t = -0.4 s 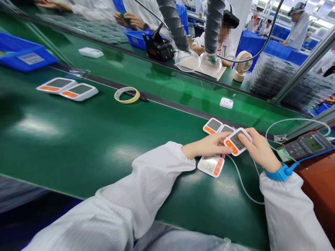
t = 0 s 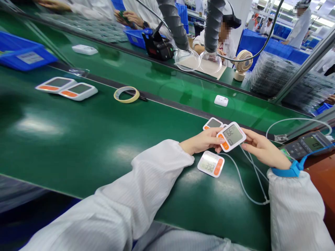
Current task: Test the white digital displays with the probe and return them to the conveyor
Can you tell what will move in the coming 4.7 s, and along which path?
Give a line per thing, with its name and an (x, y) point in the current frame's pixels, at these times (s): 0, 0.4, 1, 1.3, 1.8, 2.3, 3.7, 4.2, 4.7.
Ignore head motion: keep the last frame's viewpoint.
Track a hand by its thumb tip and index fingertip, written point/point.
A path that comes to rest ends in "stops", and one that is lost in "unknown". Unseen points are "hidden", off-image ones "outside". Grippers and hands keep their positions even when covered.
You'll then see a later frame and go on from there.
white digital display with orange buttons: (231, 137) (228, 129) (201, 120) (200, 119) (200, 119) (200, 119) (221, 100) (236, 92) (236, 92)
white digital display with orange buttons: (211, 164) (211, 164) (214, 172) (231, 139) (227, 136) (188, 101) hidden (224, 89) (224, 89)
thin translucent probe tube: (241, 181) (241, 181) (242, 185) (243, 187) (243, 185) (216, 194) stops
left hand: (227, 143)/(231, 138) (226, 135)/(226, 130) (200, 121)/(199, 121) (229, 137)/(232, 134) (228, 140)/(227, 139) (189, 105)/(188, 108) (219, 107)/(218, 95) (236, 124)/(232, 115) (223, 139)/(227, 127)
right hand: (240, 146)/(233, 128) (248, 138)/(246, 128) (212, 181)/(213, 168) (230, 137)/(233, 138) (238, 146)/(235, 151) (208, 162)/(207, 162) (206, 160)/(205, 160) stops

